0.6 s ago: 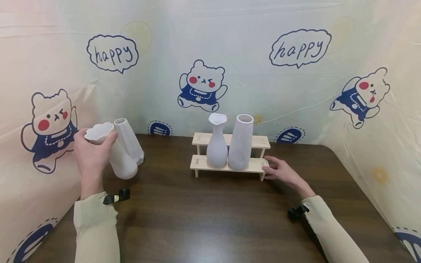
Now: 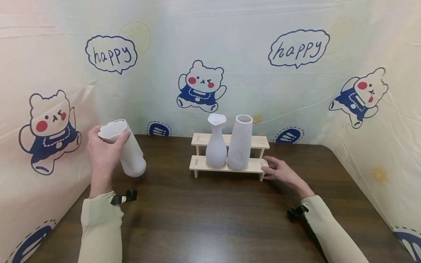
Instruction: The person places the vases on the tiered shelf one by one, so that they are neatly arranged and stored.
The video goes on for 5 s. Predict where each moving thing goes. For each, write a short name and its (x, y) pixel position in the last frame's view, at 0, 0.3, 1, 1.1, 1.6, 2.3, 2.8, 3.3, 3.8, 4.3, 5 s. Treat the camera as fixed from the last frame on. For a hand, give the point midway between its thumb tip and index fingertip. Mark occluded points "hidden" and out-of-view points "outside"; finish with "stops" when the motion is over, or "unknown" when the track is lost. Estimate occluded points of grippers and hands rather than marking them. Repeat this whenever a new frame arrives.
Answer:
tall white vase with scalloped rim: (126, 150) (130, 148) (139, 143) (140, 142) (147, 138) (151, 134) (157, 125) (173, 116) (187, 113) (199, 112) (210, 111)
left hand: (107, 129) (110, 128) (119, 125) (120, 125) (127, 123) (126, 120) (133, 110) (155, 99) (175, 92) (191, 90) (206, 90)

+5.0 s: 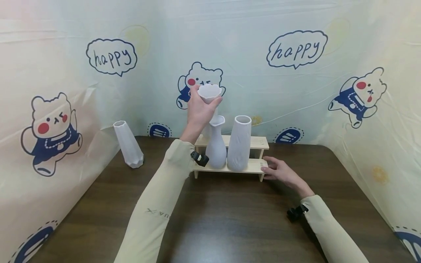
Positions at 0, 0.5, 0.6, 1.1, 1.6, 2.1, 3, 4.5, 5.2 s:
tall white vase with scalloped rim: (209, 112) (217, 112) (219, 112) (229, 113) (240, 112) (251, 114) (260, 119) stops
left hand: (205, 91) (216, 91) (217, 91) (228, 92) (239, 92) (250, 96) (260, 100) (262, 96) (260, 96)

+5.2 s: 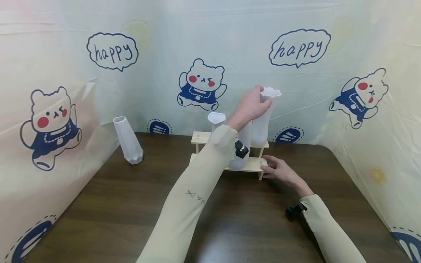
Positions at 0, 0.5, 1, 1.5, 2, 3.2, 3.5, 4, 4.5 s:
left hand: (261, 94) (255, 95) (242, 99) (231, 106) (218, 107) (162, 121) (147, 119) (128, 118) (117, 122)

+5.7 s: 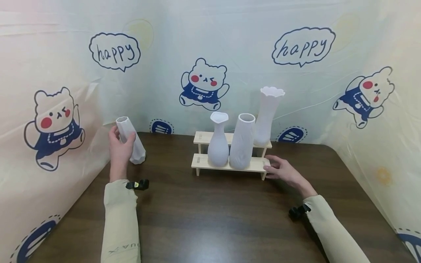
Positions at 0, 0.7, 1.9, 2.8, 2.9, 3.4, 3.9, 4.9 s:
white faceted tapered vase: (131, 140) (131, 140) (129, 143) (130, 140) (131, 140) (135, 135) (138, 131) (144, 125)
left hand: (117, 128) (119, 134) (120, 138) (119, 133) (119, 133) (124, 127) (126, 124) (132, 119)

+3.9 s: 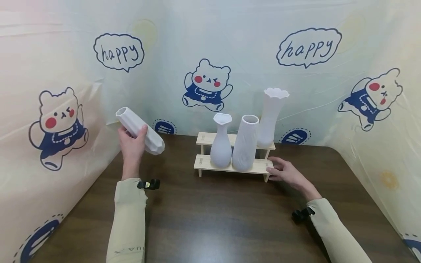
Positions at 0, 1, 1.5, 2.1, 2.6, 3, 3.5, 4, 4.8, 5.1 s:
white faceted tapered vase: (141, 131) (147, 126) (155, 125) (167, 124) (173, 124) (176, 120) (191, 115) (199, 114) (207, 114) (208, 113)
left hand: (129, 124) (135, 119) (145, 118) (158, 119) (165, 119) (168, 115) (184, 109) (193, 107) (202, 107) (204, 108)

